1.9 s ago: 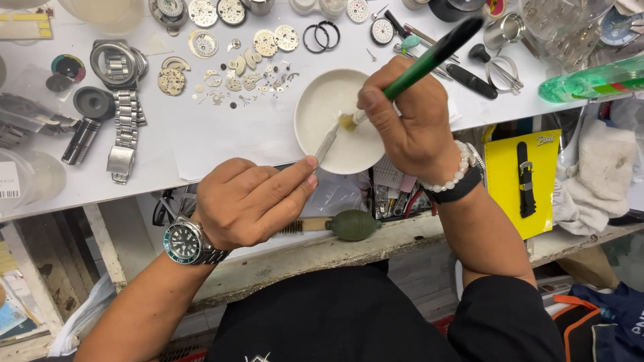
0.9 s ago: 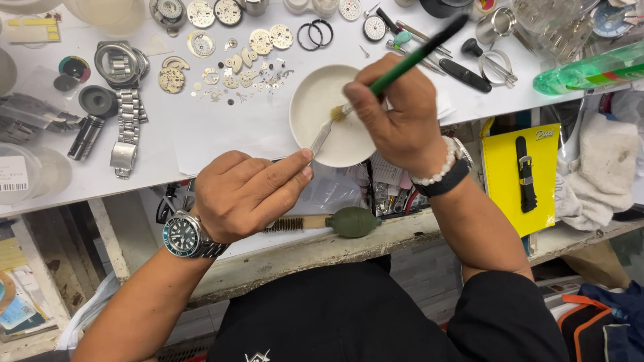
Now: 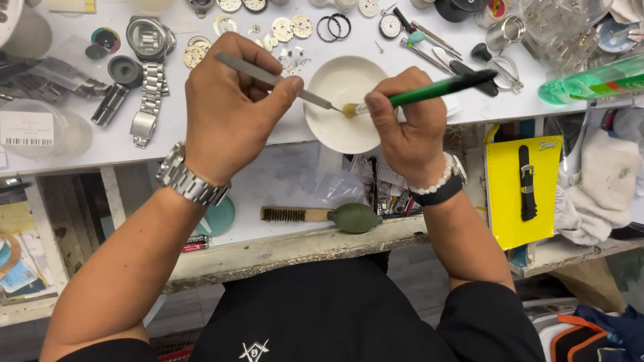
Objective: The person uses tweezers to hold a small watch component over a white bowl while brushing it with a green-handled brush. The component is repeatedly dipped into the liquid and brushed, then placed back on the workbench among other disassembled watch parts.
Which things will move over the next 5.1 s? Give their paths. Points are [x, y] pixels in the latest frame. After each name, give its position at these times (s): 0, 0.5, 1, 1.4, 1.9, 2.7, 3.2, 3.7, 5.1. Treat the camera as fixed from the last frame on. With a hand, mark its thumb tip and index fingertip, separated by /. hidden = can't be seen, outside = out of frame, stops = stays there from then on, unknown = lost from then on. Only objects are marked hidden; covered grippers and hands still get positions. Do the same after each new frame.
green-handled brush: [420, 94] [414, 89] [463, 72] [424, 67] [418, 65] [463, 44] [463, 54] [487, 83] [485, 80]
metal tweezers: [280, 82] [276, 78] [282, 110] [313, 148] [323, 146] [323, 147] [229, 141] [237, 156] [306, 114]
small round watch gear: hidden hidden [355, 106] hidden hidden [351, 109] [261, 98] stops
left hand: [295, 79]/[273, 75] [294, 73]/[270, 68] [303, 115]/[282, 87] [309, 156]/[315, 147] [319, 160]/[317, 162] [318, 169]/[317, 166] [220, 154]/[229, 153] [260, 159]/[240, 146] [320, 121]/[310, 104]
right hand: [374, 95]/[373, 101] [370, 90]/[373, 96] [415, 73]/[407, 83] [383, 72]/[382, 83] [376, 75]/[378, 81] [425, 47]/[415, 57] [433, 53]/[419, 66] [445, 71]/[429, 69] [453, 72]/[430, 74]

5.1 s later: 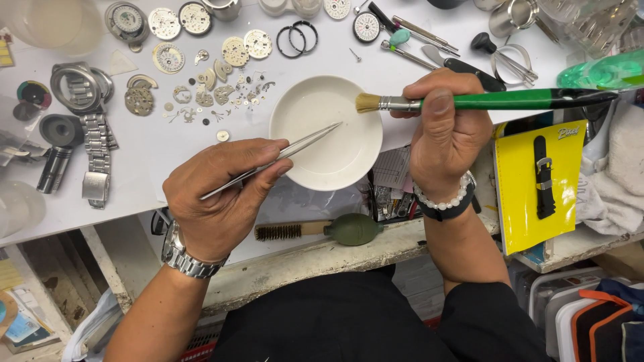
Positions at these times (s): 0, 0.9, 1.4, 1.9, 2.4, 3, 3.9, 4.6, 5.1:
green-handled brush: [485, 101] [472, 77] [474, 82] [490, 87] [489, 86] [487, 87] [406, 103] [469, 87] [481, 95]
metal tweezers: [272, 161] [196, 145] [192, 133] [269, 162] [274, 159] [268, 161] [258, 168] [199, 128] [207, 164]
left hand: [290, 164]/[273, 150] [216, 139]/[189, 131] [211, 130]/[187, 120] [289, 163]/[268, 150] [291, 162]/[271, 149] [285, 163]/[267, 152] [278, 165]/[261, 158] [218, 121]/[197, 114] [239, 161]/[211, 141]
right hand: [444, 95]/[417, 91] [426, 75]/[405, 83] [429, 78]/[406, 83] [451, 80]/[418, 81] [447, 79]/[418, 80] [445, 83]/[418, 81] [349, 110]/[349, 114] [424, 81]/[402, 88] [450, 86]/[422, 81]

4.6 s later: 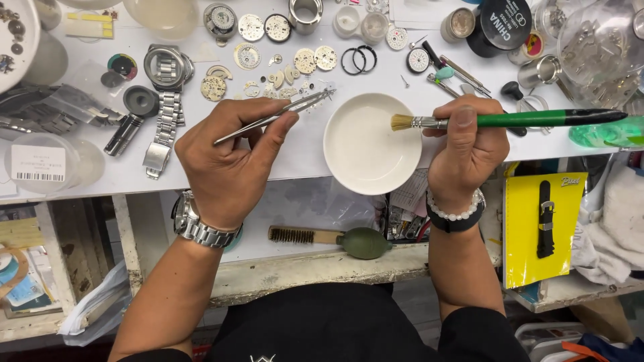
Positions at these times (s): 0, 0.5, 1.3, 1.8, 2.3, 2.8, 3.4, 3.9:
green-handled brush: [507, 120] [518, 127] [528, 127] [529, 128] [529, 128] [530, 129] [437, 132] [507, 109]
metal tweezers: [274, 117] [279, 147] [325, 156] [315, 159] [330, 159] [326, 163] [312, 171] [312, 167]
left hand: [290, 114]/[276, 104] [306, 150]/[288, 128] [338, 161]/[325, 148] [329, 164]/[315, 149] [342, 164]/[331, 150] [339, 168]/[328, 155] [330, 173]/[319, 160] [329, 172]/[315, 157]
right hand: [470, 109]/[445, 114] [495, 115]/[466, 109] [498, 116]/[467, 112] [499, 116]/[468, 112] [500, 117]/[465, 113] [498, 118]/[467, 115] [389, 134]/[388, 138] [462, 106]/[438, 109]

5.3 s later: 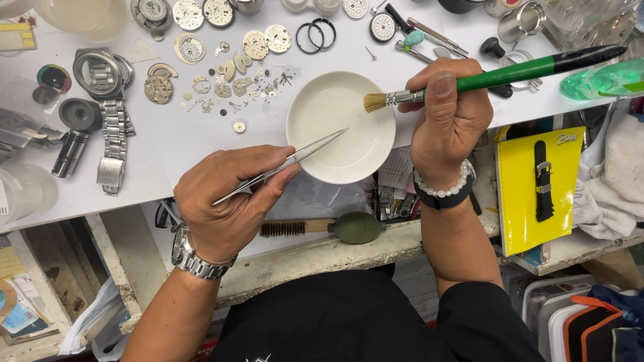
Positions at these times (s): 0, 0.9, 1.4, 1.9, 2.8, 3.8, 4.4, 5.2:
green-handled brush: [493, 77] [467, 105] [419, 121] [491, 78] [489, 84] [417, 92] [492, 74] [486, 77]
metal tweezers: [281, 166] [280, 167] [279, 170] [271, 166] [268, 158] [271, 169] [259, 176] [228, 117]
left hand: [299, 169]/[280, 156] [297, 166]/[279, 158] [297, 167]/[281, 158] [289, 167]/[272, 154] [285, 158]/[264, 147] [289, 169]/[270, 160] [276, 174]/[252, 167] [248, 113]/[226, 104]
right hand: [449, 75]/[420, 83] [412, 105]/[395, 107] [361, 124]/[367, 128] [444, 79]/[418, 87] [443, 80]/[417, 85] [359, 102]/[362, 105] [451, 73]/[425, 80] [449, 75]/[425, 81]

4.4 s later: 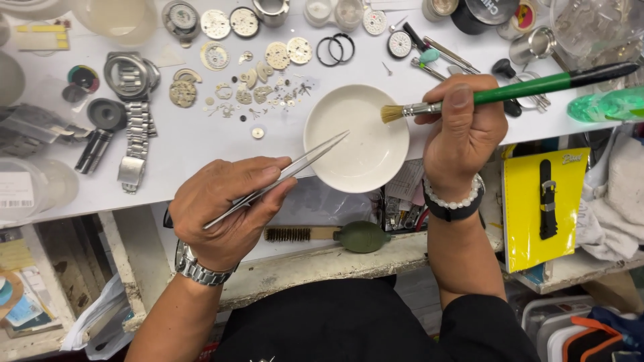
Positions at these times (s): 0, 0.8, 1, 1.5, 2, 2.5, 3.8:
metal tweezers: [277, 179] [251, 121] [248, 120] [279, 167] [288, 156] [291, 150] [284, 161]
left hand: [293, 178]/[272, 171] [270, 118]/[250, 109] [268, 119]/[247, 107] [295, 169]/[277, 157] [307, 157]/[287, 140] [309, 153]/[291, 136] [307, 164]/[284, 149]

